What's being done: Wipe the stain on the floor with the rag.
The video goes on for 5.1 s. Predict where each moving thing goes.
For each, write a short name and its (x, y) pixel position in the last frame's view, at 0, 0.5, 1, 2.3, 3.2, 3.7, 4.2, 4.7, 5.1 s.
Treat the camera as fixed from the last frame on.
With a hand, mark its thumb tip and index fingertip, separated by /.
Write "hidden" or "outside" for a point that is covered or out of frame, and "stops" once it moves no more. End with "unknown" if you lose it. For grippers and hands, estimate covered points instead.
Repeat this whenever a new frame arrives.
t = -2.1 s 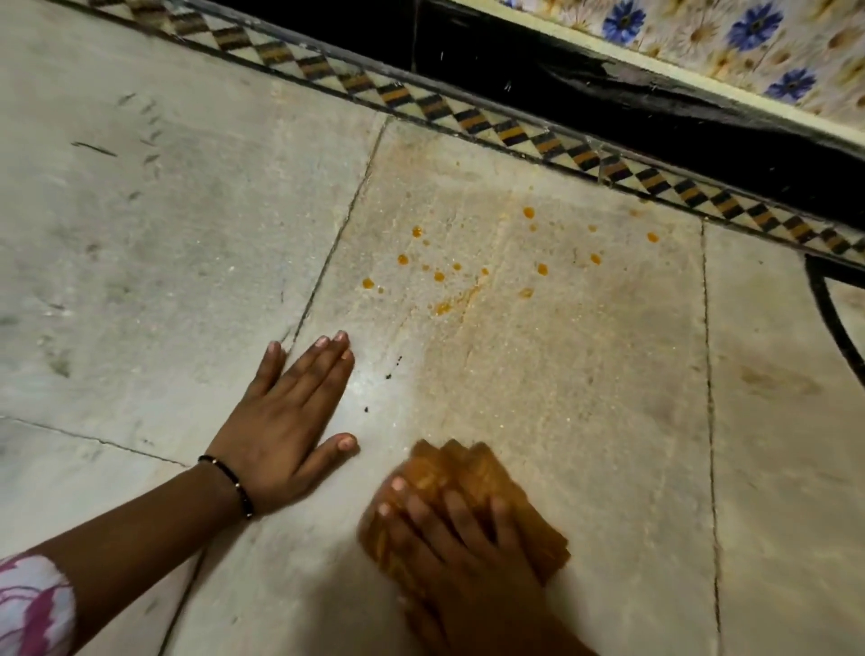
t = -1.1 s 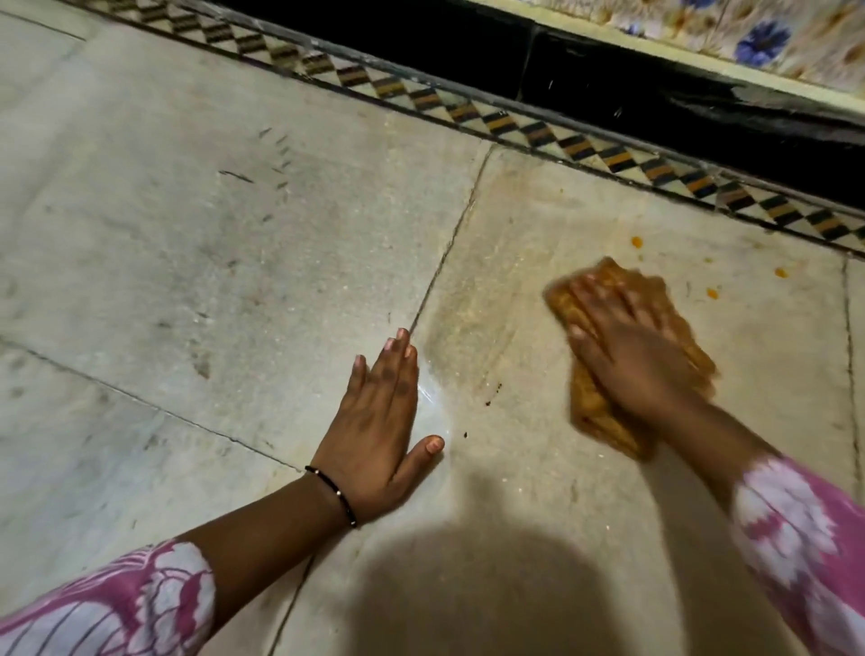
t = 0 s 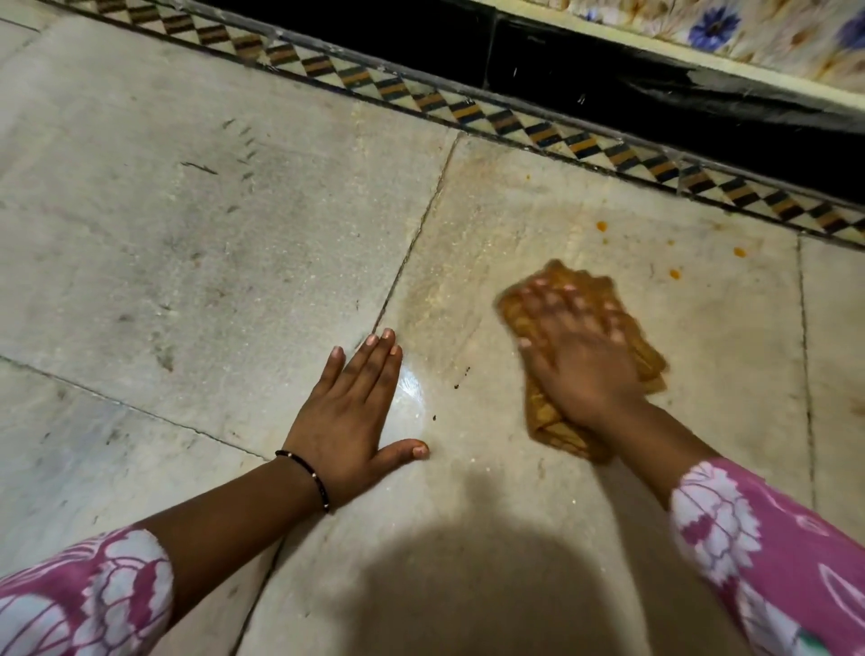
mustard brown patterned rag: (578, 357) (476, 432) (584, 414) (648, 568) (740, 365) (785, 389) (827, 338) (807, 329) (738, 317)
left hand: (430, 435)/(394, 348) (403, 396)/(387, 332) (425, 425)/(398, 350) (504, 370)/(488, 293) (532, 326)/(525, 256) (548, 330)/(548, 264) (615, 344)/(613, 272) (612, 346)/(606, 279) (613, 345)/(604, 279)
right hand: (527, 339)/(533, 290) (415, 440)/(406, 389) (521, 395)/(526, 345) (578, 537)/(579, 491) (696, 309)/(725, 284) (736, 336)/(756, 303) (784, 283)/(809, 260) (769, 289)/(772, 256) (699, 284)/(703, 247)

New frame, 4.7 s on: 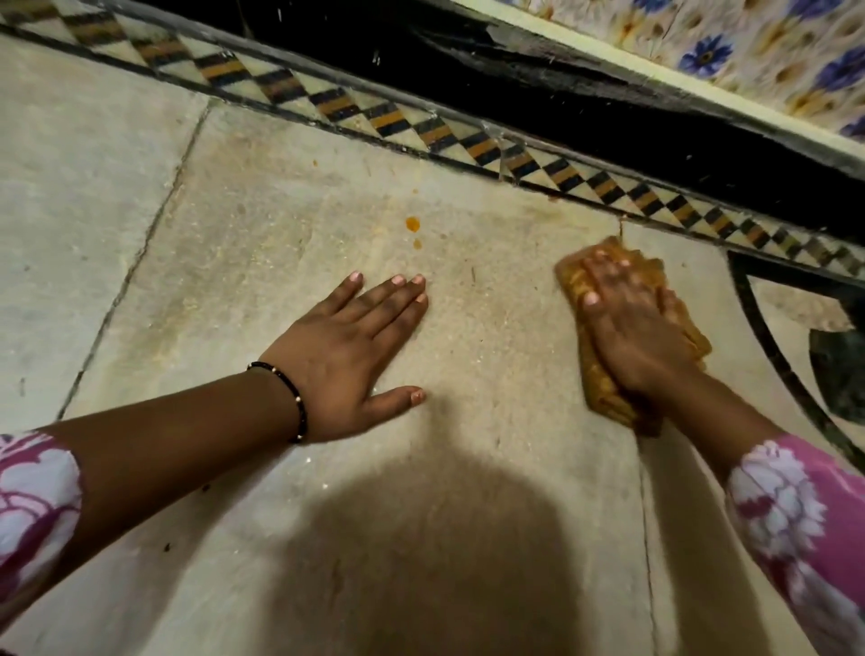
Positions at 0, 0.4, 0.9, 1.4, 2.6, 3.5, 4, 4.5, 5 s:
mustard brown patterned rag: (630, 331) (562, 330) (531, 277) (567, 350) (399, 216) (299, 253) (359, 211) (514, 269) (540, 327)
left hand: (425, 385)/(420, 295) (427, 384)/(418, 295) (423, 386)/(419, 285) (279, 414)/(231, 309) (271, 399)/(156, 298) (267, 408)/(152, 294) (264, 400)/(147, 289) (270, 403)/(156, 296) (269, 411)/(157, 294)
right hand: (591, 291)/(595, 249) (516, 297)/(523, 246) (478, 240)/(499, 205) (510, 292)/(540, 250) (330, 179)/(340, 139) (233, 265)/(216, 220) (287, 189)/(289, 150) (442, 229)/(473, 184) (485, 270)/(499, 234)

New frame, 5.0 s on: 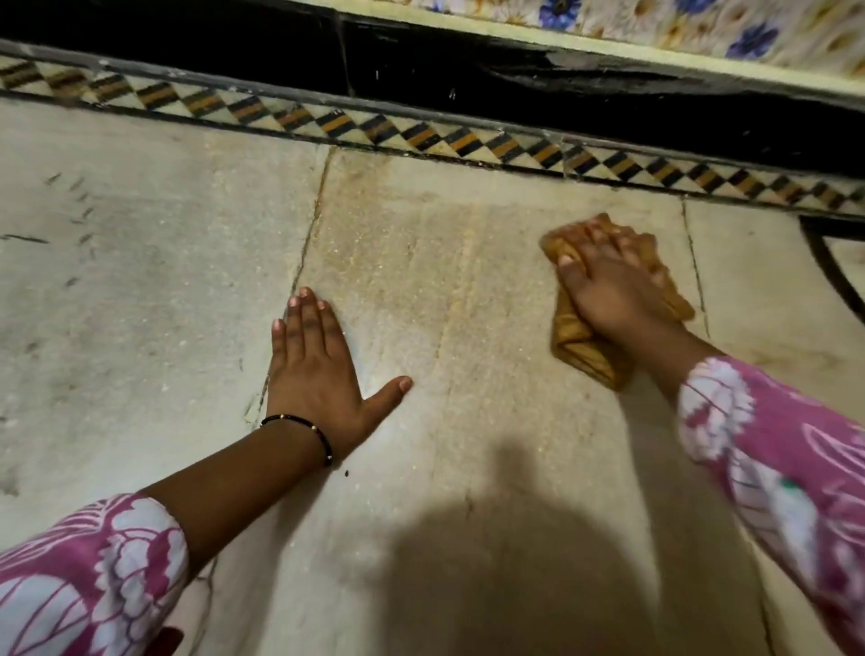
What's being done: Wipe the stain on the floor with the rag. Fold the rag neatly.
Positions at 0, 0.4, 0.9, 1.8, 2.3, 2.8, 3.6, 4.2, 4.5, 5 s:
mustard brown patterned rag: (615, 299) (588, 458) (442, 469) (723, 388) outside hidden hidden hidden hidden hidden
left hand: (407, 372)/(318, 294) (359, 467)/(314, 373) (380, 471)/(337, 363) (469, 538)/(443, 407) outside/(641, 406) unknown
right hand: (561, 254)/(569, 224) (530, 469)/(506, 418) (399, 522)/(365, 460) (675, 369)/(707, 318) outside unknown

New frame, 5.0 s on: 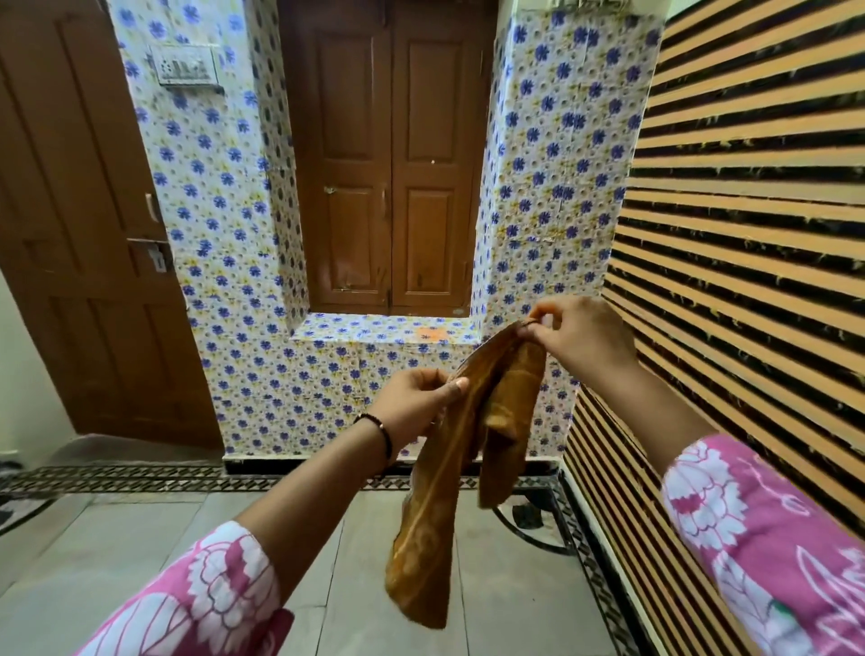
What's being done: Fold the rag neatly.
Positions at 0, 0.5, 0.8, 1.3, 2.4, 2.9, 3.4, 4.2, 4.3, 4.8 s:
mustard brown patterned rag: (466, 449) (452, 474) (438, 492) (457, 421) (463, 401) (451, 429) (440, 454) (396, 446) (404, 438) (464, 444)
left hand: (467, 384)/(463, 397) (455, 411)/(475, 396) (461, 404)/(461, 390) (382, 365)/(393, 363) (337, 327)/(343, 310) (371, 327)/(356, 323) (453, 363)/(452, 345) (398, 338)/(409, 326) (382, 343)/(393, 328) (420, 352)/(427, 360)
right hand: (517, 326)/(528, 321) (452, 393)/(463, 404) (457, 397)/(461, 398) (534, 362)/(515, 373) (585, 323)/(587, 309) (565, 358)/(556, 355) (459, 372)/(445, 350) (443, 438)/(441, 421) (458, 423)/(461, 421) (481, 309)/(475, 311)

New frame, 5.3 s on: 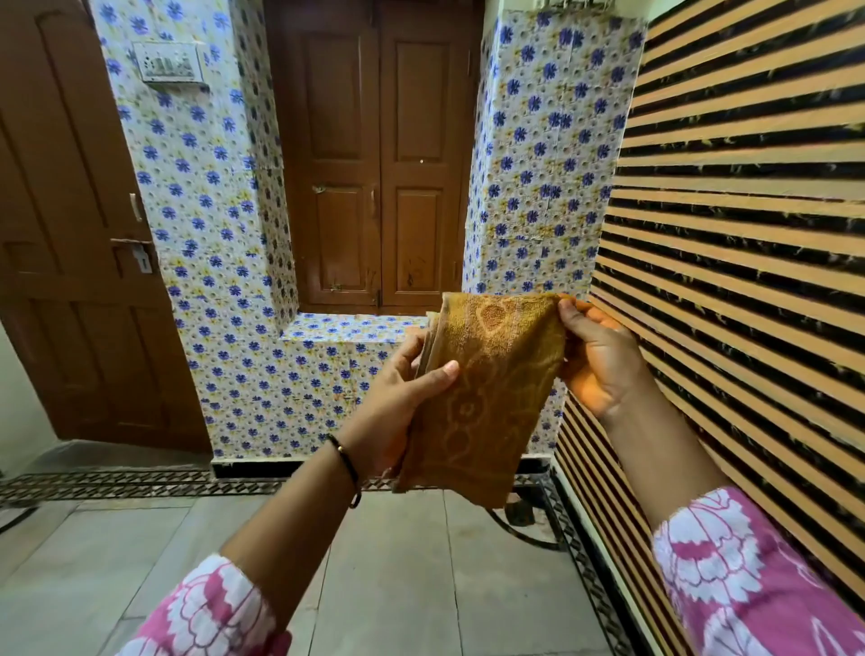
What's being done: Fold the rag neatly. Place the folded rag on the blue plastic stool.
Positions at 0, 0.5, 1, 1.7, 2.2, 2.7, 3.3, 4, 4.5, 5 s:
mustard brown patterned rag: (482, 395) (467, 453) (475, 375) (451, 428) (442, 457) outside hidden hidden hidden hidden
left hand: (459, 367)/(457, 333) (440, 397)/(438, 372) (413, 359)/(416, 370) (407, 362)/(425, 366) (399, 412)/(418, 447) outside unknown
right hand: (557, 302)/(551, 301) (492, 411)/(473, 417) (520, 357)/(526, 353) (495, 415)/(477, 425) (498, 422)/(498, 423) outside unknown

